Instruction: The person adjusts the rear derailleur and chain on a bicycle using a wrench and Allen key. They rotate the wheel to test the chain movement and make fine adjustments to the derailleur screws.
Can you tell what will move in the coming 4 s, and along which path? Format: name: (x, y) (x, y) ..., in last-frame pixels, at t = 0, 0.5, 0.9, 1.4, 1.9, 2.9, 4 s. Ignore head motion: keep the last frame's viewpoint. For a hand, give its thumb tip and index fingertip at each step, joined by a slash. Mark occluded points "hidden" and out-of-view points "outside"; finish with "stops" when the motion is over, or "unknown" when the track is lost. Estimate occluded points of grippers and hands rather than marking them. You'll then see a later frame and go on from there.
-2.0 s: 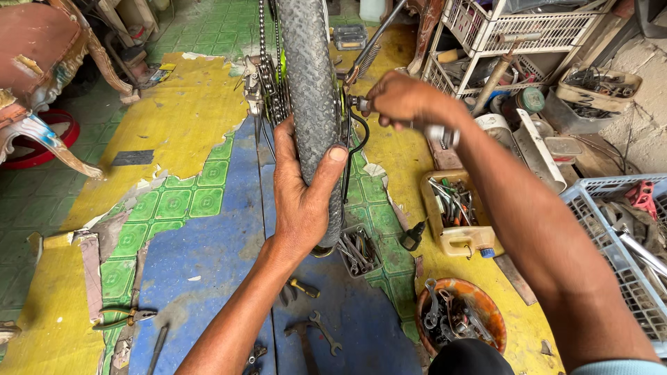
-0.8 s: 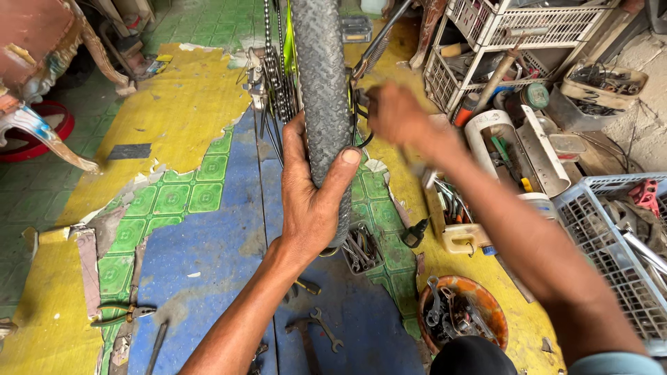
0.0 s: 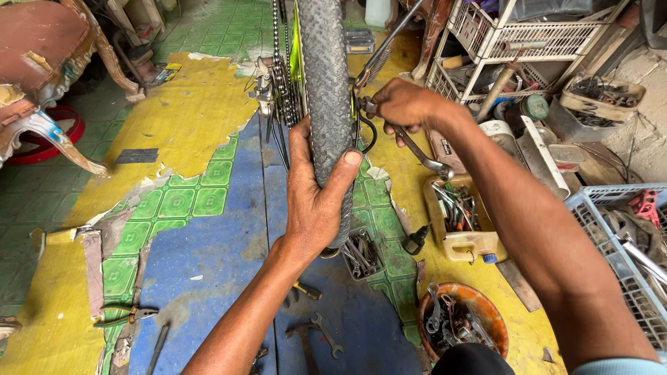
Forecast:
silver ring wrench: (409, 143) (365, 111) (395, 170) (403, 152) (366, 109) (415, 84) (366, 110)
right hand: (377, 110)/(371, 113) (375, 123)/(368, 104) (383, 119)/(378, 114) (379, 113)/(373, 114) (374, 123)/(370, 98) (380, 98)/(375, 114) (374, 126)/(370, 103)

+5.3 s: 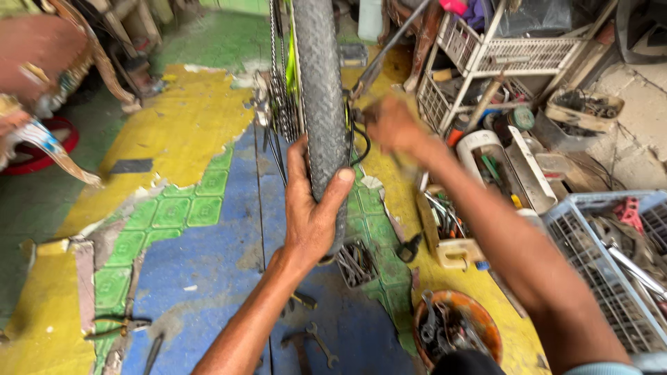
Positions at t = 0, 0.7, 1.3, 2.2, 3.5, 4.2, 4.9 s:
silver ring wrench: (396, 158) (397, 166) (402, 122) (401, 165) (383, 170) (371, 146) (405, 145)
green bicycle with knobby rear wheel: (323, 109) (322, 89) (319, 92) (319, 88) (318, 58) (315, 41) (311, 48)
left hand: (349, 172)/(321, 135) (359, 132)/(297, 100) (361, 99)/(322, 77) (362, 104)/(326, 80) (362, 124)/(321, 92) (358, 114)/(321, 90) (357, 169)/(314, 121)
right hand: (372, 126)/(365, 121) (383, 128)/(372, 126) (361, 112)/(367, 123) (370, 126)/(367, 119) (374, 128)/(368, 121) (367, 127)/(365, 108) (368, 114)/(363, 115)

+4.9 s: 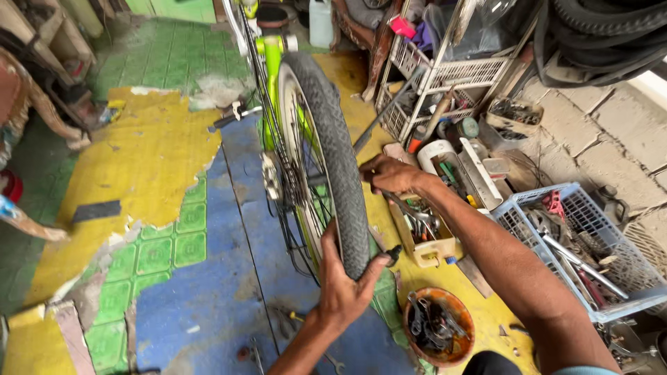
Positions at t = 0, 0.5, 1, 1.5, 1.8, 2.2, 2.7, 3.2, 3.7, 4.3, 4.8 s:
silver ring wrench: (398, 202) (353, 180) (387, 216) (396, 179) (379, 225) (353, 182) (394, 183) (389, 161) (385, 182) (355, 184) (368, 191)
green bicycle with knobby rear wheel: (333, 161) (347, 168) (347, 161) (345, 165) (345, 164) (346, 166) (347, 165) (349, 162) stops
left hand: (385, 259)/(343, 219) (375, 197)/(307, 168) (373, 166)/(322, 128) (374, 169)/(322, 134) (375, 166)/(323, 130) (375, 166)/(324, 130) (374, 167)/(325, 130) (376, 167)/(332, 130) (374, 166)/(331, 128) (375, 162)/(327, 126) (374, 161)/(324, 124)

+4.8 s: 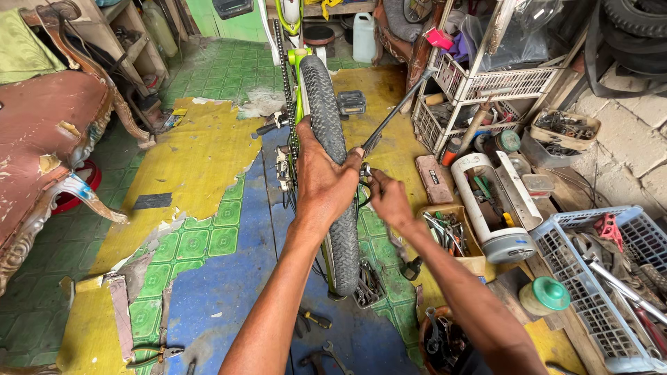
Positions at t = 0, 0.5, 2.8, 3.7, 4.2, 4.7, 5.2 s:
silver ring wrench: (377, 193) (398, 187) (389, 359) stops
green bicycle with knobby rear wheel: (330, 148) (330, 149) hidden (334, 163) (335, 157) stops
black bent metal stay: (361, 205) (361, 205) (361, 205) (361, 205) (361, 205) (362, 211) (353, 241)
small axle nut: hidden hidden hidden hidden (394, 226) (376, 175) hidden
right hand: (372, 179)/(366, 166) (365, 174)/(373, 180) (325, 316)/(328, 307) (338, 340)/(335, 337) (394, 223)/(390, 224) (374, 175)/(372, 173) (361, 233)/(359, 229)

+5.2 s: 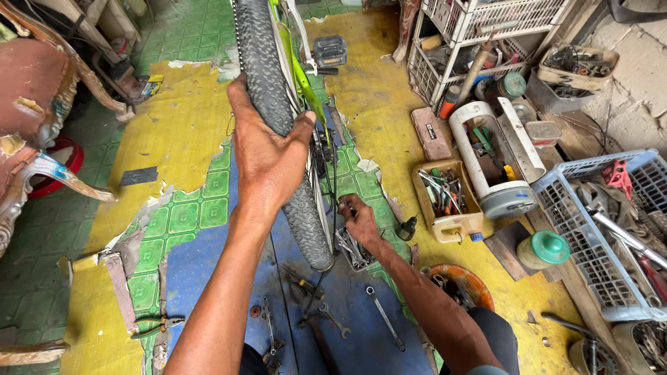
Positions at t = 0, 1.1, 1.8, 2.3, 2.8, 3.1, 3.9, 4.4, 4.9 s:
black bent metal stay: (336, 208) (333, 210) (331, 208) (331, 184) (331, 183) (330, 183) (330, 190) stops
left hand: (307, 116)/(254, 73) (304, 117)/(248, 75) (300, 107)/(247, 68) (301, 106)/(246, 64) (302, 106)/(247, 66) (300, 106)/(242, 65) (300, 106)/(240, 64) (301, 105)/(242, 63) (301, 106)/(246, 65)
right hand: (342, 200)/(340, 196) (343, 176)/(343, 174) (342, 178)/(342, 173) (355, 136)/(339, 130) (339, 138)/(339, 129) (332, 140)/(331, 127) (336, 112)/(336, 140) (335, 132)/(333, 128) (347, 136)/(343, 124)

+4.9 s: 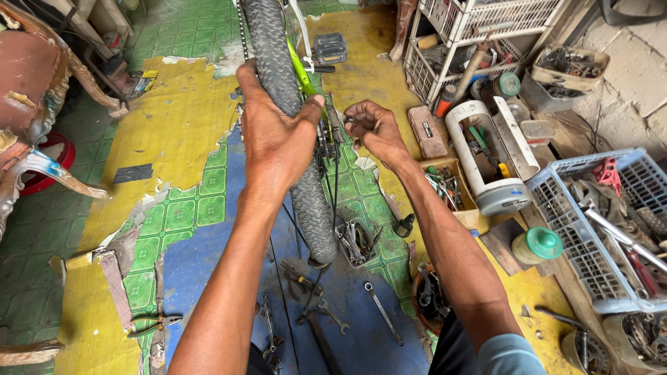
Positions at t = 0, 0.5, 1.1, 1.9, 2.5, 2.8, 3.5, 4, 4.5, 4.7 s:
green bicycle with knobby rear wheel: (289, 104) (291, 108) (289, 114) (311, 118) (298, 114) (290, 123) (284, 126) (286, 125) (290, 131) (289, 132)
small axle nut: (349, 122) hidden hidden hidden hidden (336, 130) (336, 142) (335, 150) stops
left hand: (314, 100)/(261, 59) (317, 99)/(270, 59) (324, 97)/(239, 64) (250, 158)/(251, 145) (289, 142)/(231, 108) (322, 130)/(269, 86) (321, 127)/(262, 83) (321, 129)/(262, 83) (324, 126)/(265, 85) (326, 124)/(264, 84)
right hand: (352, 133)/(348, 120) (362, 294)/(364, 289) (354, 157)/(358, 145) (335, 131)/(340, 144) (332, 151)/(331, 120) (334, 149)/(337, 124) (333, 151)/(341, 121) (338, 156)/(342, 148) (335, 158)/(337, 153) (335, 158)/(337, 154)

